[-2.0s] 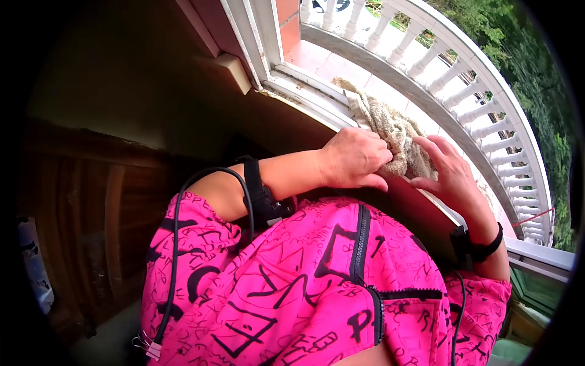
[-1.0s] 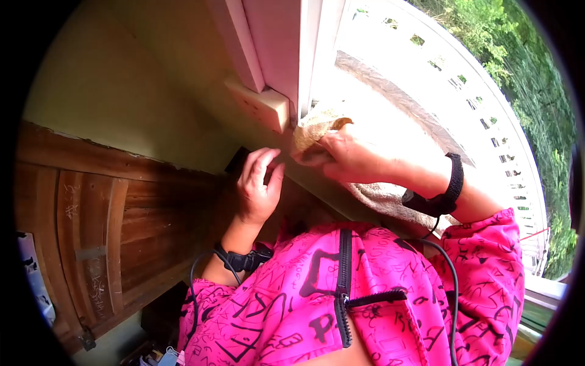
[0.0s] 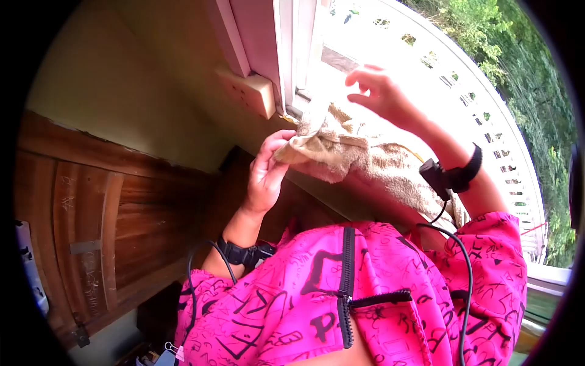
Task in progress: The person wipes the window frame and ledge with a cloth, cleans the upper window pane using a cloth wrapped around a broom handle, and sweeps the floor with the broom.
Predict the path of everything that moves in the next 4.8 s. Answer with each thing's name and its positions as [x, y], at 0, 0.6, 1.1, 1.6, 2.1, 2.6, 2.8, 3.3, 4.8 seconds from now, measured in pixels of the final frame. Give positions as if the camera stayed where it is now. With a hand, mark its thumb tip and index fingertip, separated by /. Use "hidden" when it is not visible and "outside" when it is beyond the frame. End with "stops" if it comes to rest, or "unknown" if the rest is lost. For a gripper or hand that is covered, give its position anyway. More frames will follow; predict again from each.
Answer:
beige cleaning towel: [361, 154] [340, 165] [351, 176] [357, 169] [347, 168] [337, 169] [372, 189] [443, 172] [425, 183]
left hand: [289, 157]/[292, 144] [271, 158]/[271, 138] [305, 172]/[313, 164] [294, 155]/[298, 150] [282, 153]/[283, 151] [297, 161]/[297, 157] [329, 196]/[338, 192] [398, 99]/[417, 88] [399, 211]/[434, 171]
right hand: [350, 95]/[350, 85] [314, 150]/[313, 127] [354, 176]/[345, 145] [329, 163]/[323, 131] [308, 162]/[289, 116] [337, 175]/[335, 155] [375, 215]/[374, 191] [516, 217]/[522, 174] [444, 232]/[461, 219]

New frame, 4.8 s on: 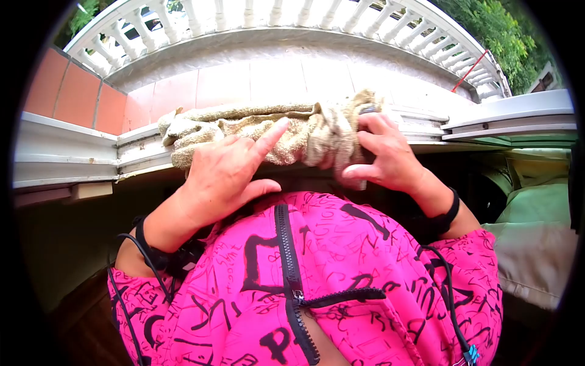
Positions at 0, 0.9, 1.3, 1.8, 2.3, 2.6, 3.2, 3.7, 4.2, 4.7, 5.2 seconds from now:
beige cleaning towel: [285, 135] [333, 125] [279, 127] [323, 138] [309, 119] [308, 117] [290, 108] [232, 107] [121, 115] [198, 133] [272, 130]
left hand: [271, 190]/[283, 122] [155, 123]/[142, 98] [142, 104]/[142, 100] [153, 178]/[152, 149] [267, 177]/[261, 141] [307, 175]/[308, 125] [251, 175]/[243, 127] [170, 177]/[153, 132] [92, 144]/[73, 130] [215, 165]/[211, 154] [224, 144]/[208, 129]
right hand: [347, 174]/[363, 143] [471, 76]/[470, 75] [405, 105]/[400, 92] [430, 170]/[425, 155] [400, 156]/[415, 141] [370, 164]/[403, 152] [259, 200]/[303, 165] [178, 169]/[235, 186] [85, 76]/[97, 61] [271, 170]/[257, 160] [383, 137]/[393, 125]

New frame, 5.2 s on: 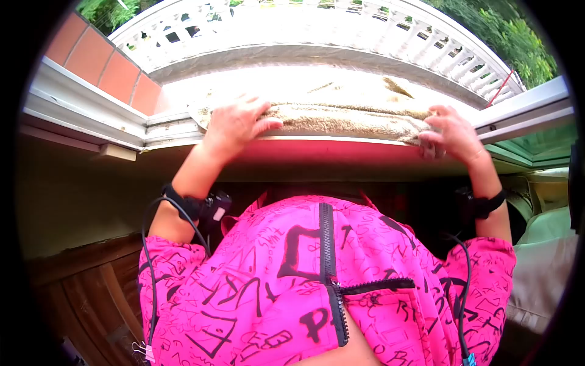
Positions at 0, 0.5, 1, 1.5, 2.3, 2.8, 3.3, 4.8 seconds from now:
beige cleaning towel: [324, 117] [235, 114] [220, 72] outside [281, 62] [239, 85] [248, 62] [157, 125]
left hand: [278, 125]/[263, 109] [196, 128]/[174, 120] [215, 88]/[181, 54] [193, 148]/[183, 137] [203, 144]/[193, 135] [186, 157]/[183, 154] [180, 156]/[176, 151] [128, 126]/[109, 120]
right hand: [424, 133]/[432, 123] [285, 149]/[309, 131] [224, 121]/[231, 111] outside [305, 100]/[294, 91] [225, 48]/[205, 40] [265, 119]/[238, 102] [271, 101]/[278, 95]

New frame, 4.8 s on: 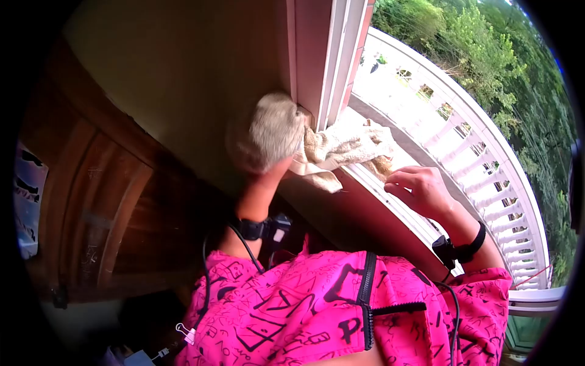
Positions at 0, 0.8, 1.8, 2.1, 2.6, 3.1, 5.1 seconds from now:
beige cleaning towel: [306, 145] [440, 126] [467, 57] hidden hidden [366, 165] [398, 70]
left hand: [287, 126]/[277, 108] [372, 183]/[381, 161] [316, 176]/[316, 173] [273, 133]/[271, 130] [247, 142]/[245, 134] [302, 179]/[301, 176] [276, 159]/[278, 154]
right hand: [390, 188]/[393, 187] [481, 96]/[469, 83] unknown

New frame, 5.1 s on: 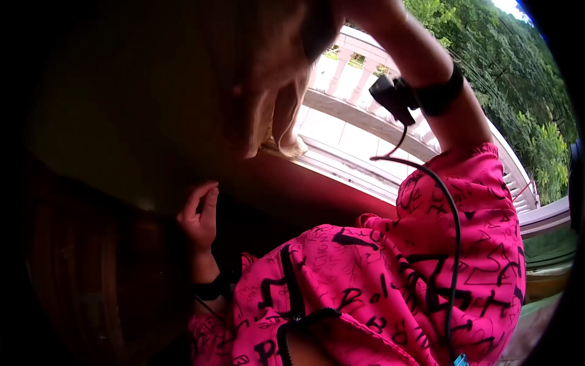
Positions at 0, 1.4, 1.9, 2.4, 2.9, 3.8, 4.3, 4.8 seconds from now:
beige cleaning towel: [274, 69] [330, 141] [334, 161] [291, 112] [305, 137] [350, 163] [338, 160] [341, 136]
left hand: [211, 189]/[211, 184] [293, 182]/[297, 173] [307, 193]/[315, 157] [266, 112]/[258, 69] [279, 148]/[280, 134] [263, 182]/[264, 173] [254, 184]/[255, 176] [242, 188]/[241, 181]
right hand: outside [353, 171]/[347, 129] [370, 197]/[380, 179] [301, 96]/[304, 106] [315, 140]/[318, 121] [307, 138]/[295, 132] [312, 134]/[300, 115] [339, 148]/[322, 121]

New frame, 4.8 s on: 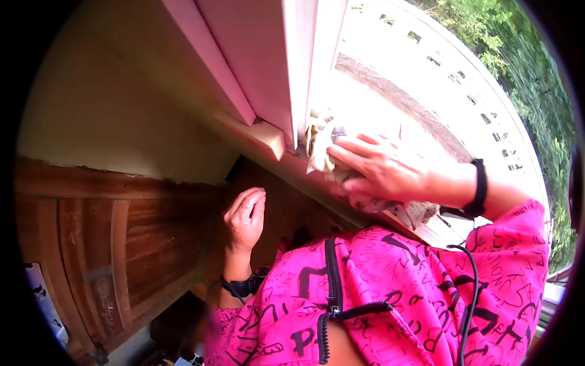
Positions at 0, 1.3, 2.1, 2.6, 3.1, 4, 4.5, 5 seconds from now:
beige cleaning towel: [352, 174] [362, 191] [439, 210] [482, 141] [433, 147] [328, 165] [387, 172] [354, 180]
left hand: [262, 197]/[262, 193] [261, 197]/[261, 192] [316, 200]/[320, 198] [331, 142]/[333, 119] unknown
right hand: [348, 186]/[337, 154] [360, 169]/[349, 163] [455, 239]/[442, 230] [547, 137]/[539, 123] unknown

